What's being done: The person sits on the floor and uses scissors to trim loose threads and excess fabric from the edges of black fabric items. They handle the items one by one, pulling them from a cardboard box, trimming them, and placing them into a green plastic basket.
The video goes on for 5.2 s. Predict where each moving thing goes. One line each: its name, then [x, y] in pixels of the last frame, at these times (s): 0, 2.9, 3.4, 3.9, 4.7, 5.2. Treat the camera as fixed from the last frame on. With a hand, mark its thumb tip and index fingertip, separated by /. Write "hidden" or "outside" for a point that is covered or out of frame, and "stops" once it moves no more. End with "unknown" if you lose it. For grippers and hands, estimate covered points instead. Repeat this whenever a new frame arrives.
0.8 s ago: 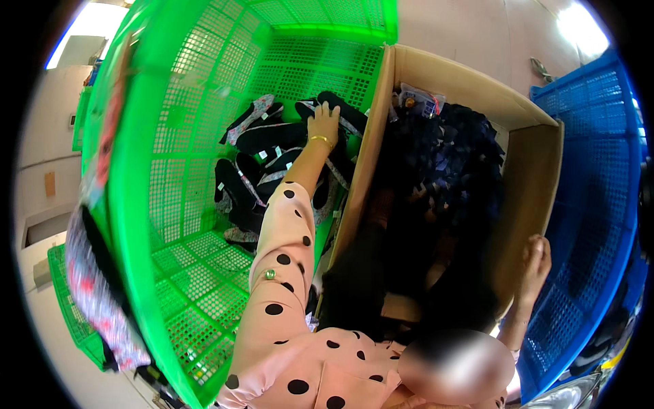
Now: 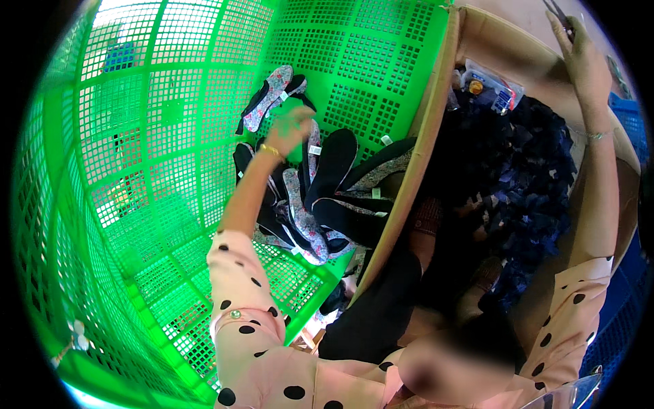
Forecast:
small thread snips: [560, 16] hidden [597, 74] outside outside outside
floral and black fabric shoe upper: [268, 98] [262, 165] [283, 212] outside outside outside
left hand: [310, 135]/[311, 124] [274, 185]/[254, 182] [310, 234]/[300, 225] outside outside outside

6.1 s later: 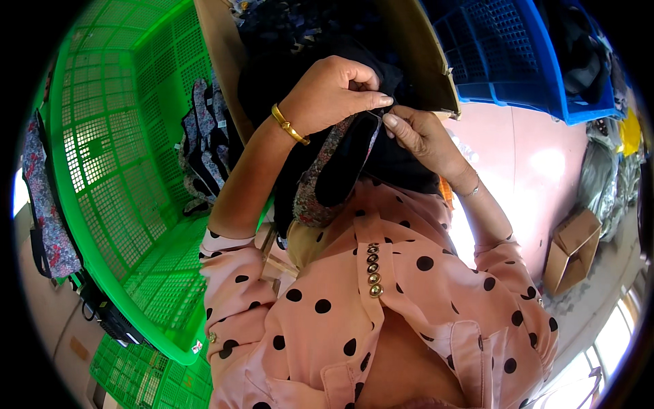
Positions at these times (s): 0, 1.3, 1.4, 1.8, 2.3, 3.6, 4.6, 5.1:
small thread snips: [382, 119] [380, 123] [379, 125] [391, 146] [410, 184] [371, 137] [409, 104] [400, 117]
floral and black fabric shoe upper: [335, 164] [355, 167] [354, 167] [368, 165] [406, 235] [344, 165] [348, 144] [352, 143]
left hand: [386, 101]/[366, 104] [356, 134]/[355, 125] [356, 136]/[356, 126] [367, 152]/[366, 138] [379, 212]/[392, 192] [338, 173]/[336, 153] [310, 123]/[311, 108] [342, 118]/[346, 103]
right hand: [383, 121]/[389, 132] [377, 140]/[395, 121] [376, 139]/[396, 121] [404, 122]/[411, 127] [419, 221]/[385, 192] [359, 167]/[367, 150] [402, 112]/[399, 107] [394, 123]/[403, 121]

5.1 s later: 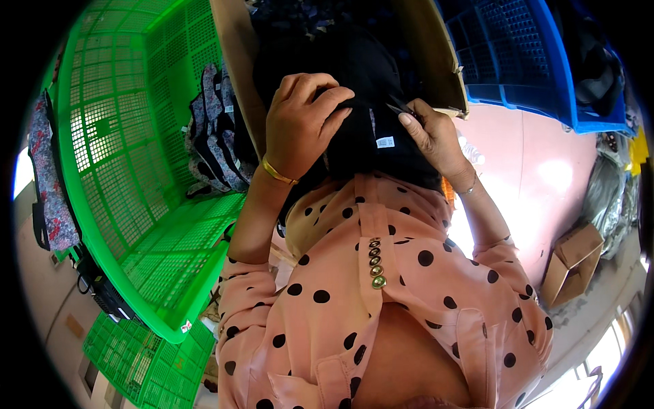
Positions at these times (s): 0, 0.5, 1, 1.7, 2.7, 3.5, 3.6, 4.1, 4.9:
small thread snips: [405, 111] [399, 103] [373, 94] [372, 76] [392, 121] [421, 160] [426, 166] [421, 164] [422, 162]
floral and black fabric shoe upper: [353, 133] [352, 129] [346, 130] [343, 127] [336, 154] [360, 172] [370, 177] [383, 175] [386, 172]
left hand: [345, 108]/[348, 93] [345, 97]/[346, 93] [335, 87]/[333, 85] [296, 96]/[277, 67] [326, 142]/[316, 107] [334, 206]/[336, 213] [358, 183]/[350, 168] [386, 153]/[382, 148] [390, 148]/[389, 140]
right hand: [397, 116]/[408, 115] [394, 112]/[406, 108] [368, 109]/[388, 98] [368, 84]/[371, 83] [382, 143]/[398, 114] [401, 178]/[401, 156] [401, 180]/[400, 160] [402, 178]/[401, 159] [404, 169]/[403, 149]

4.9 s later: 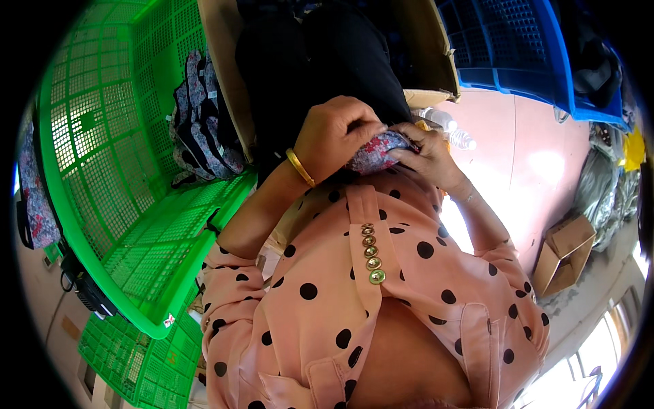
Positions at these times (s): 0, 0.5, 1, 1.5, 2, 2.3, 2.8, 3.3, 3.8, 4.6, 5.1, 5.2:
small thread snips: [411, 143] [386, 126] [412, 137] [418, 85] [409, 58] [385, 81] [394, 133] [389, 151] [383, 174] [346, 33] [359, 102] [367, 98]
floral and black fabric shoe upper: [372, 153] [364, 152] [365, 136] [320, 108] [316, 102] [344, 113] [329, 122] [361, 140] [360, 177] [329, 71] [339, 115] [341, 110]
left hand: [376, 127]/[375, 119] [365, 110]/[365, 111] [368, 132]/[352, 75] [304, 69]/[320, 59] [299, 68]/[309, 54] [339, 98]/[339, 63] [376, 165]/[337, 140] [362, 191]/[338, 163] [361, 205]/[362, 184] [337, 62]/[329, 52] [338, 105]/[332, 91] [334, 117]/[336, 89]
right hand: [391, 151]/[390, 130] [386, 138]/[406, 129] [393, 148]/[399, 127] [394, 92]/[386, 89] [389, 69]/[381, 74] [365, 99]/[371, 87] [379, 138]/[384, 125] [383, 147]/[381, 112] [374, 209]/[364, 200] [339, 62]/[348, 60] [371, 139]/[374, 100] [370, 133]/[377, 100]

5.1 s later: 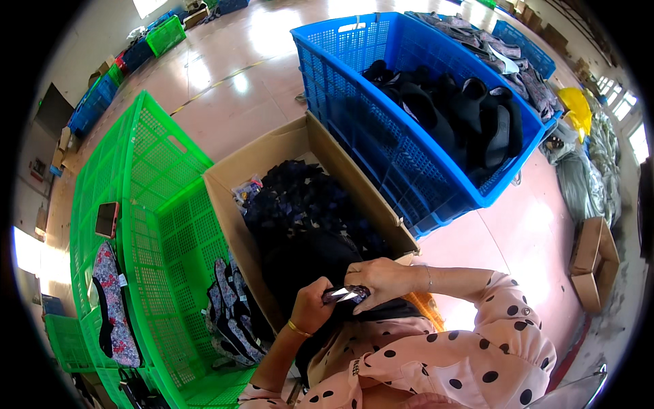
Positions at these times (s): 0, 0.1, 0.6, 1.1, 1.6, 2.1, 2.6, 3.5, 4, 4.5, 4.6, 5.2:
small thread snips: [345, 293] [349, 289] [334, 248] [338, 248] [425, 162] [359, 219] [348, 255] [392, 291] [383, 289] [369, 297] [371, 294] [381, 279]
floral and black fabric shoe upper: [337, 304] [337, 301] [322, 270] [338, 278] hidden hidden hidden hidden hidden hidden hidden hidden
floral and black fabric shoe upper: hidden hidden hidden hidden hidden [244, 300] [327, 298] [364, 314] [363, 314] [362, 316] [362, 315] [358, 304]
left hand: [335, 298]/[329, 291] [335, 306]/[331, 289] [322, 271]/[314, 257] [313, 267]/[306, 264] [267, 314]/[256, 316] [258, 307]/[247, 307] [325, 329]/[323, 320] [360, 312]/[358, 298] [352, 295]/[351, 295] [350, 295]/[349, 293] [341, 292]/[342, 291] [364, 312]/[353, 277]
right hand: [359, 311]/[354, 289] [357, 308]/[356, 288] [336, 260]/[337, 249] [342, 251]/[339, 242] [442, 129]/[422, 144] [359, 215]/[357, 235] [343, 271]/[343, 266] [381, 305]/[372, 295] [383, 297]/[390, 282] [368, 304]/[384, 290] [368, 292]/[381, 283] [368, 291]/[373, 291]

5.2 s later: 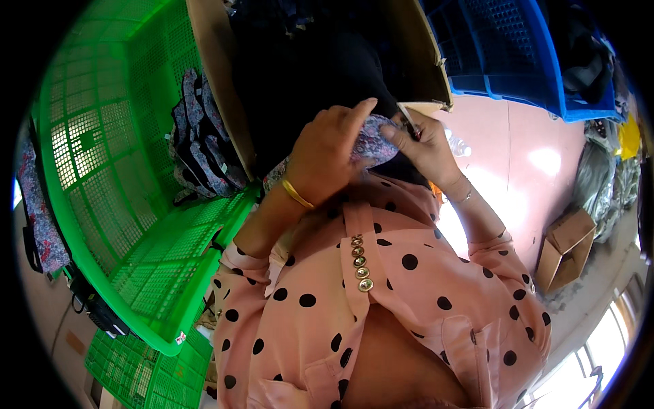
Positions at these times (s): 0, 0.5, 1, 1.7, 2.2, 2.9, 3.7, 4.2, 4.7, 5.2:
small thread snips: [409, 122] [358, 94] [403, 61] [377, 67] [436, 95] [393, 132] [385, 118] [401, 87] [384, 122] [384, 124]
floral and black fabric shoe upper: [366, 145] [320, 115] [309, 116] [322, 130] [315, 144] [334, 145] [328, 140] [340, 120] [357, 154] [356, 158]
left hand: [371, 161]/[372, 103] [301, 85]/[293, 55] [282, 93]/[276, 72] [299, 111]/[285, 81] [270, 180]/[270, 167] [386, 107]/[382, 102] [373, 82]/[369, 77] [361, 133]/[357, 119] [359, 134]/[364, 125] [361, 140]/[368, 128]
right hand: [386, 131]/[391, 133] [350, 103]/[354, 87] [379, 71]/[371, 80] [353, 93]/[346, 98] [449, 88]/[418, 103] [396, 142]/[397, 147] [389, 117]/[392, 133] [400, 97]/[398, 106] [379, 140]/[403, 120] [385, 136]/[412, 128]

